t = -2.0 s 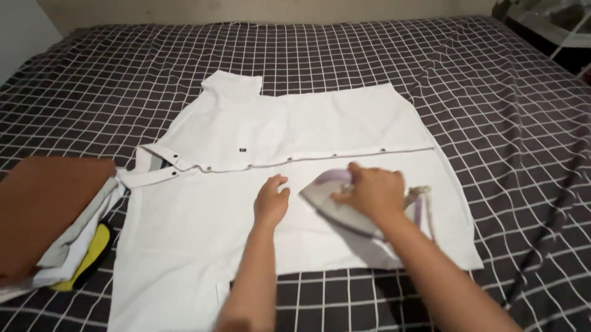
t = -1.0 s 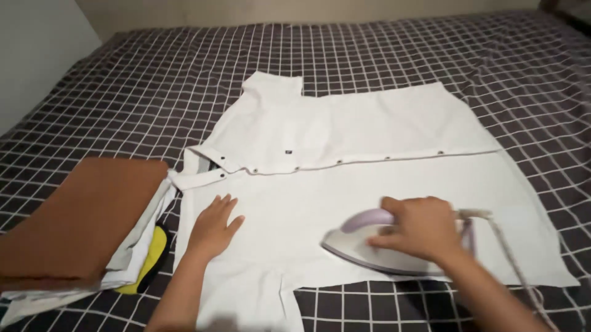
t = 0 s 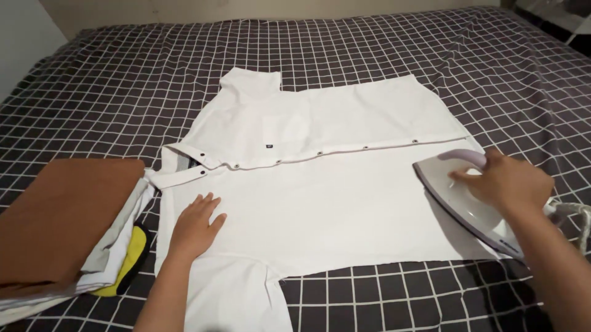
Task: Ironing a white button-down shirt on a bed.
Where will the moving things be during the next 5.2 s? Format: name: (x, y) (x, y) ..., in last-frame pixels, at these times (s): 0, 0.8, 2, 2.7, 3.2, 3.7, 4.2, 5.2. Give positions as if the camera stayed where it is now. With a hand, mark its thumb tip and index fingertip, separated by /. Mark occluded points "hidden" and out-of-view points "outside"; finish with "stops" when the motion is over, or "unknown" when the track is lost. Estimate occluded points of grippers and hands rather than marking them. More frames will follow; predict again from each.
white and purple clothes iron: (478, 200) (306, 235) (373, 229) (272, 244) (238, 225) (214, 210) (224, 228) (245, 245)
left hand: (224, 216)/(218, 200) (219, 218)/(215, 201) (188, 229)/(187, 220) (183, 235)/(183, 223) (173, 235)/(169, 211) (170, 241)/(166, 220) (165, 241)/(160, 218) (163, 244)/(162, 234)
right hand: (450, 178)/(490, 175) (279, 240)/(302, 216) (352, 231)/(370, 208) (249, 238)/(268, 218) (213, 228)/(235, 203) (185, 207)/(209, 187) (194, 233)/(221, 207) (210, 250)/(235, 224)

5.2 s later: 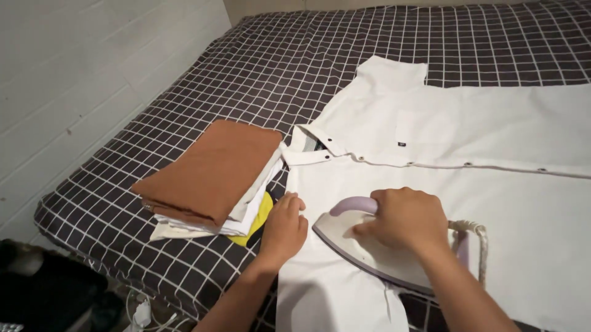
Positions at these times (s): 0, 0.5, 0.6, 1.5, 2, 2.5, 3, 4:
white and purple clothes iron: (388, 243) (352, 190) (351, 192) (356, 192) (379, 234) (369, 207) (389, 214) (391, 186)
left hand: (300, 215)/(301, 206) (300, 214)/(301, 202) (299, 214)/(300, 202) (303, 217)/(303, 206) (304, 218)/(303, 206) (309, 190)/(312, 179) (319, 190)/(314, 175) (334, 201)/(332, 180)
right hand: (351, 236)/(378, 217) (322, 175)/(349, 162) (324, 181)/(348, 168) (325, 175)/(355, 162) (345, 219)/(371, 205) (338, 193)/(367, 177) (364, 199)/(384, 192) (362, 165)/(388, 156)

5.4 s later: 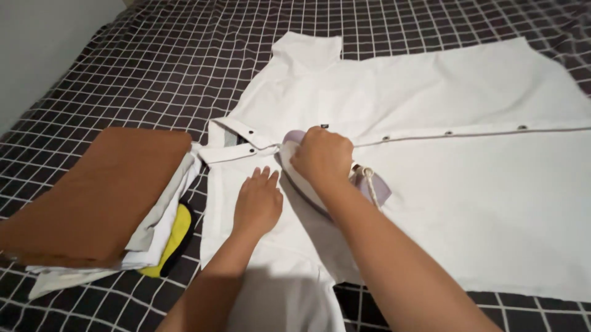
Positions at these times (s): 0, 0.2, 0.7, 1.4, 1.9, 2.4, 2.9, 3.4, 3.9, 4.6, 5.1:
white and purple clothes iron: (329, 175) (329, 181) (354, 209) (336, 174) (366, 215) (351, 192) (351, 195) (377, 222) (358, 185) (384, 220) (370, 197)
right hand: (296, 155)/(315, 146) (298, 164)/(317, 156) (318, 191)/(341, 183) (302, 161)/(323, 149) (327, 202)/(351, 188) (316, 173)/(337, 163) (315, 177)/(336, 168) (340, 200)/(367, 194) (320, 168)/(347, 155) (347, 197)/(372, 189) (333, 176)/(358, 168)

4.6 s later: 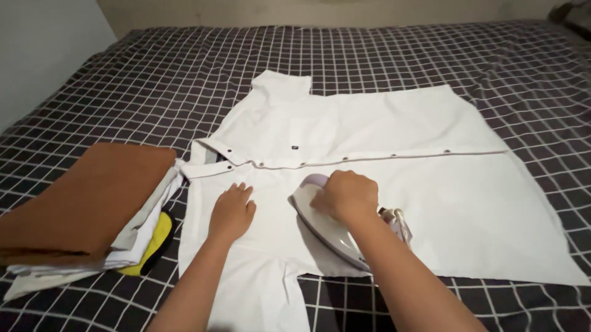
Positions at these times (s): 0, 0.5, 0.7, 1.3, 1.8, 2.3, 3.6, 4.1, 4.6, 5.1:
white and purple clothes iron: (345, 221) (335, 204) (326, 194) (341, 209) (353, 214) (330, 192) (466, 198) (327, 208) (418, 191) (498, 201)
right hand: (315, 202)/(336, 196) (305, 187)/(325, 180) (299, 174)/(317, 168) (311, 191)/(330, 185) (321, 194)/(343, 188) (303, 176)/(320, 171) (436, 190)/(458, 179) (304, 212)/(318, 191) (389, 182)/(410, 168) (469, 186)/(492, 182)

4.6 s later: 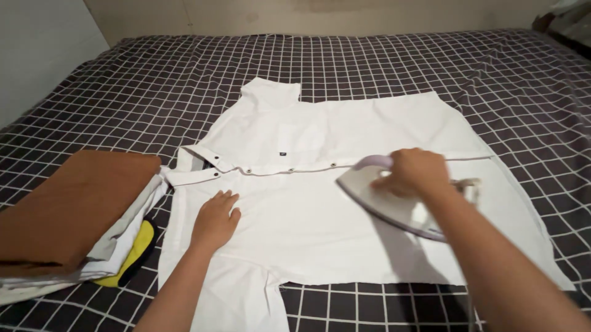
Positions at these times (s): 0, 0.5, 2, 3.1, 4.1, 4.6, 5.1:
white and purple clothes iron: (403, 196) (482, 206) (367, 240) (432, 200) (333, 201) (398, 200) (391, 199)
left hand: (237, 210)/(236, 196) (236, 210)/(234, 197) (297, 227)/(286, 204) (278, 226)/(276, 204) (261, 215)/(260, 196) (261, 218)/(259, 200) (262, 220)/(260, 202)
right hand: (374, 188)/(394, 174) (452, 192)/(476, 186) (337, 240)/(349, 203) (388, 195)/(418, 159) (297, 211)/(312, 175) (359, 194)/(386, 165) (353, 191)/(397, 153)

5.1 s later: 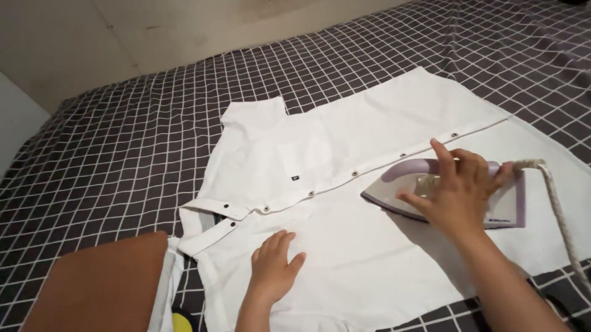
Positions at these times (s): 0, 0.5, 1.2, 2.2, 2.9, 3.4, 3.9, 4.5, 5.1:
white and purple clothes iron: (445, 196) (446, 199) (442, 198) (448, 199) (397, 222) (431, 211) (406, 225) (398, 262) (450, 209)
right hand: (397, 197)/(434, 145) (396, 201)/(429, 166) (395, 200)/(427, 166) (406, 200)/(431, 167) (359, 237)/(370, 198) (396, 224)/(413, 185) (372, 237)/(384, 198) (361, 285)/(368, 233) (407, 210)/(435, 177)

